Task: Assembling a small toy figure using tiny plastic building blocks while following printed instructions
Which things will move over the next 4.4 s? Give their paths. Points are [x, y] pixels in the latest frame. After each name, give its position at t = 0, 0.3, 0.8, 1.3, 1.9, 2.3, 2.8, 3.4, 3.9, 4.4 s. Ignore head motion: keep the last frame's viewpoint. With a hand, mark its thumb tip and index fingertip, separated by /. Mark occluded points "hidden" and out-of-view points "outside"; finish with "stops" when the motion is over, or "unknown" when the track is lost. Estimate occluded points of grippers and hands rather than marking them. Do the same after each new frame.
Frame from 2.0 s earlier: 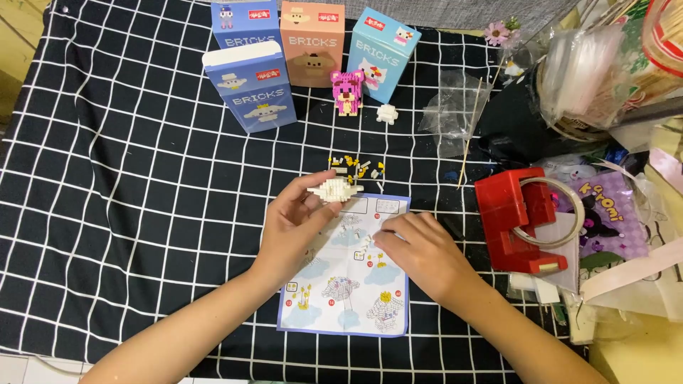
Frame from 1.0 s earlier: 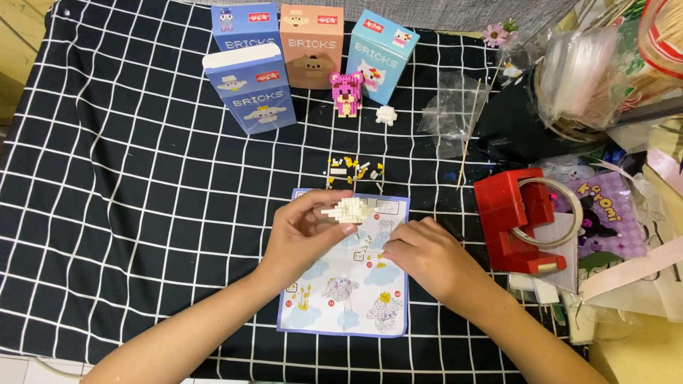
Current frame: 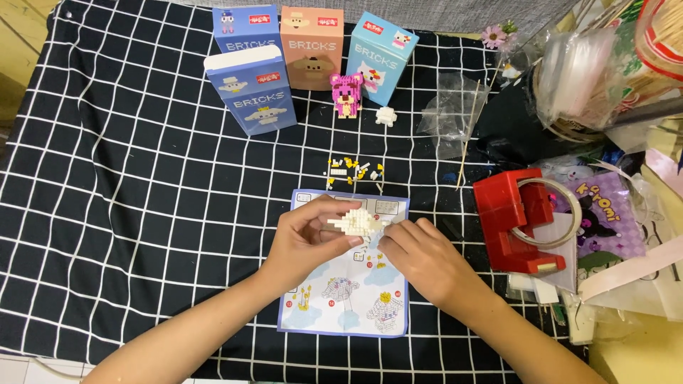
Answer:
white brick figure head: [357, 223] [356, 218] [367, 232] [372, 243] [368, 240] [368, 240] [371, 244] [373, 248] [372, 241] [370, 243]
left hand: [361, 244]/[361, 204] [362, 236]/[361, 200] [373, 247]/[376, 215] [372, 262]/[378, 228] [370, 258]/[373, 227] [369, 257]/[372, 225] [373, 260]/[376, 228] [372, 264]/[376, 237] [373, 260]/[377, 222] [369, 258]/[376, 229]
right hand: [389, 251]/[383, 246] [387, 254]/[391, 256] [401, 252]/[396, 249] [391, 258]/[392, 253] [387, 253]/[391, 246] [387, 254]/[388, 245] [383, 256]/[391, 222] [385, 264]/[378, 232] [389, 260]/[382, 227] [379, 262]/[375, 232]

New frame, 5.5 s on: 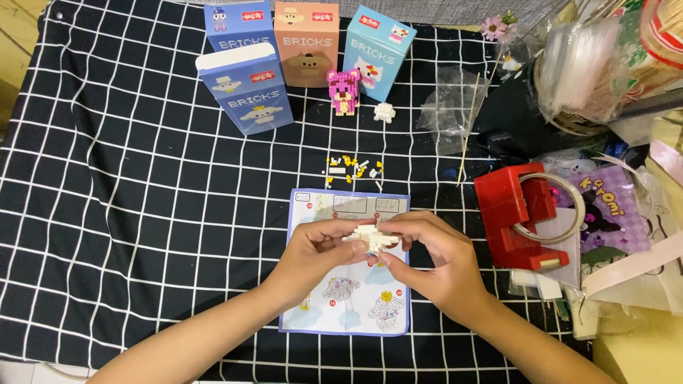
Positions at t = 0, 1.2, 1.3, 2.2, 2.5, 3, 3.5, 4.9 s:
white brick figure head: [371, 239] [371, 252] [371, 252] [370, 256] [374, 262] [371, 265] [369, 262] [361, 243]
left hand: [363, 247]/[374, 224] [371, 267]/[375, 257] [371, 266]/[376, 258] [374, 273]/[378, 259] [378, 277]/[382, 265] [380, 289]/[380, 268] [378, 287]/[379, 257] [367, 261]/[367, 229]
right hand: [381, 260]/[380, 228] [382, 272]/[382, 249] [382, 271]/[381, 248] [395, 275]/[383, 253] [398, 271]/[387, 260] [397, 284]/[386, 271] [399, 281]/[386, 264] [401, 262]/[400, 251]

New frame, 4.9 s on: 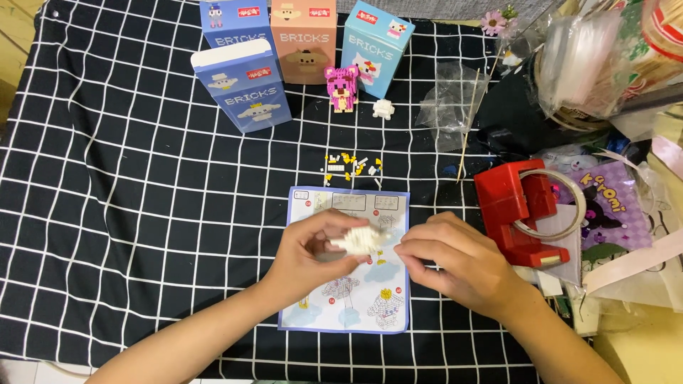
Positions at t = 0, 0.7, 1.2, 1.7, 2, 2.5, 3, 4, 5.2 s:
white brick figure head: [360, 241] [333, 202] [329, 203] [331, 204] [332, 205] [334, 207] [338, 211] [362, 244] [365, 259]
tiny white brick: [396, 247] [403, 228] [403, 227] [403, 227] [403, 227] [403, 227] [402, 228] hidden hidden
left hand: [366, 259]/[365, 227] [342, 217]/[338, 191] [341, 216]/[335, 192] [342, 215]/[335, 193] [344, 219]/[336, 195] [347, 223]/[339, 197] [352, 228]/[344, 199] [371, 264]/[368, 229] [362, 271]/[371, 247]
right hand: [400, 260]/[399, 249] [406, 235]/[409, 227] [407, 236]/[408, 229] [406, 236]/[408, 230] [406, 237]/[408, 230] [406, 237]/[407, 230] [405, 237]/[407, 230] [384, 257]/[384, 248] [381, 275]/[372, 243]

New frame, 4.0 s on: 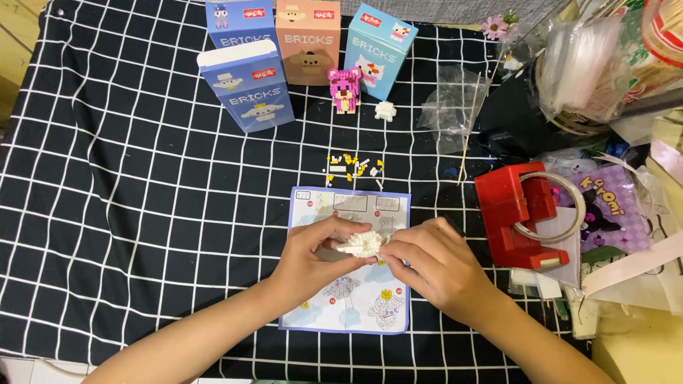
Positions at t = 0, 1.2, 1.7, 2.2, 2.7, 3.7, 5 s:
white brick figure head: [363, 244] [366, 259] [365, 252] [367, 253] [369, 257] [370, 268] [370, 286]
left hand: [372, 264]/[370, 229] [363, 271]/[373, 247] [369, 272]/[369, 238] [376, 273]/[372, 258] [374, 274]/[373, 262] [378, 285]/[373, 273] [374, 305]/[374, 295]
right hand: [385, 257]/[385, 249] [382, 275]/[373, 243] [385, 273]/[374, 228] [379, 273]/[380, 255] [377, 281]/[378, 255] [379, 299]/[380, 270] [392, 299]/[383, 284]

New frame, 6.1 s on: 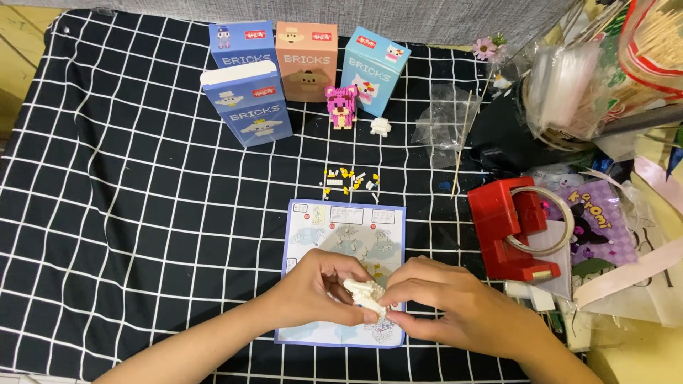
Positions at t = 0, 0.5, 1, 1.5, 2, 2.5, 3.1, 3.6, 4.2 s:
left hand: [376, 320]/[376, 297] [372, 326]/[377, 309] [377, 317]/[376, 302] [376, 329]/[379, 293] [377, 326]/[378, 307] [373, 328]/[379, 312] [377, 333]/[379, 317] stops

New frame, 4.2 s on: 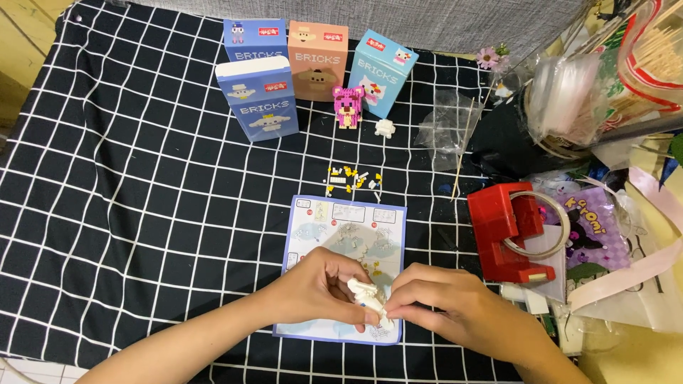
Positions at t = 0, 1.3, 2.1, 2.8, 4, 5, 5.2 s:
white brick figure head: [369, 300] [368, 275] [368, 289] [369, 300] [373, 302] [373, 296] [372, 295]
left hand: [374, 327]/[376, 311] [374, 292]/[376, 281] [374, 307]/[379, 292] [374, 320]/[378, 308] [377, 325]/[381, 310] [378, 319]/[383, 300] [376, 321]/[382, 300]
right hand: [397, 318]/[388, 311] [375, 301]/[381, 275] [390, 306]/[382, 288] [394, 311]/[385, 301] [395, 321]/[385, 305] [390, 311]/[387, 298] [394, 314]/[390, 297]

